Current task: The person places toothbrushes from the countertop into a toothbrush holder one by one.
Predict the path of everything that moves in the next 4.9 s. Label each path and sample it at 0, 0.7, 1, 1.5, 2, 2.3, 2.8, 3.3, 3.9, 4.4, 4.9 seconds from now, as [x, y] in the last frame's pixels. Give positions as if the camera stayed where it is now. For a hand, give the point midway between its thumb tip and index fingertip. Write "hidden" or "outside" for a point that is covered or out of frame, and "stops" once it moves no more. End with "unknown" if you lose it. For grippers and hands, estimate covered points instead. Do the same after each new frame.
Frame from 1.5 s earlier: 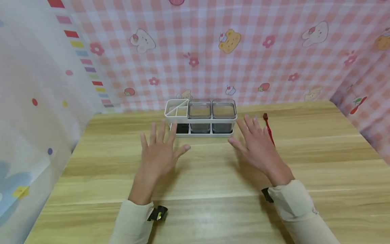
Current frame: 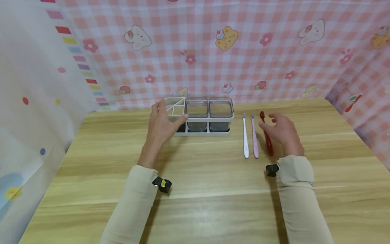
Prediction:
red toothbrush: [266, 134] [267, 133] [266, 133] [268, 133] [269, 128] [269, 124] [264, 118] [259, 106] [249, 96] [241, 89] [233, 82]
right hand: [260, 119] [258, 122] [259, 125] [260, 126] [263, 119] [265, 115] [262, 110] [258, 100] [250, 89] [241, 85] [235, 78]

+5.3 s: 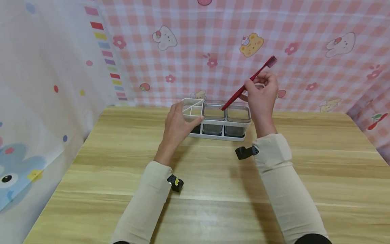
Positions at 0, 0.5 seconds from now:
red toothbrush: [248, 83] [235, 80]
right hand: [248, 80] [235, 77]

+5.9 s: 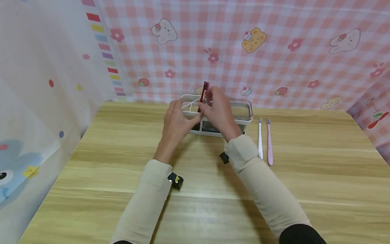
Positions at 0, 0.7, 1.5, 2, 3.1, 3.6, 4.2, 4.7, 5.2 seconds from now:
right hand: [201, 100] [209, 99] [235, 95] [247, 96] [265, 110] [261, 123] [263, 131] [268, 129] [274, 127]

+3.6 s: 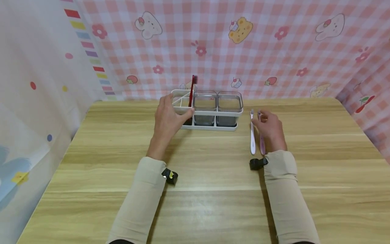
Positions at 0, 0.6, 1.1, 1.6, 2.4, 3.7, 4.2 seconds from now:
pink toothbrush: [261, 134] [260, 133] [263, 131] [266, 128] [267, 114] [268, 92] [256, 85]
right hand: [252, 115] [254, 123] [260, 120] [265, 118] [268, 105] [269, 83] [259, 76]

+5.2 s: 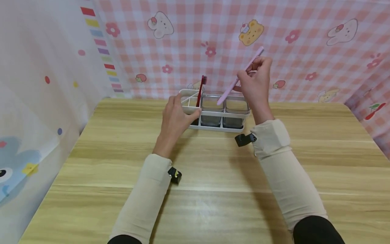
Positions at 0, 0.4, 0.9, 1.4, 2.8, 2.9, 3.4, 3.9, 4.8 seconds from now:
pink toothbrush: [241, 77] [232, 75] [222, 76] [216, 78] [207, 83] [207, 83] [205, 87] [202, 91] [199, 98]
right hand: [243, 70] [235, 68] [226, 68] [219, 71] [208, 78] [208, 79] [206, 82] [203, 85] [201, 93]

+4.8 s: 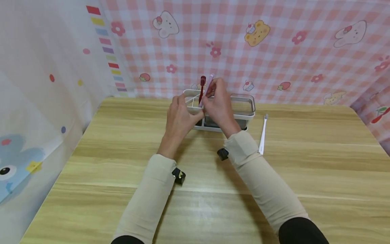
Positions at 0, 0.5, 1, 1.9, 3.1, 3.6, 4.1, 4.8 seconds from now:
white toothbrush: [263, 135] [263, 135] [263, 135] [263, 135] [263, 135] [263, 135] [263, 135] [275, 135]
right hand: [205, 93] [204, 96] [203, 96] [223, 97] [260, 97] [264, 107] [260, 121] [267, 124]

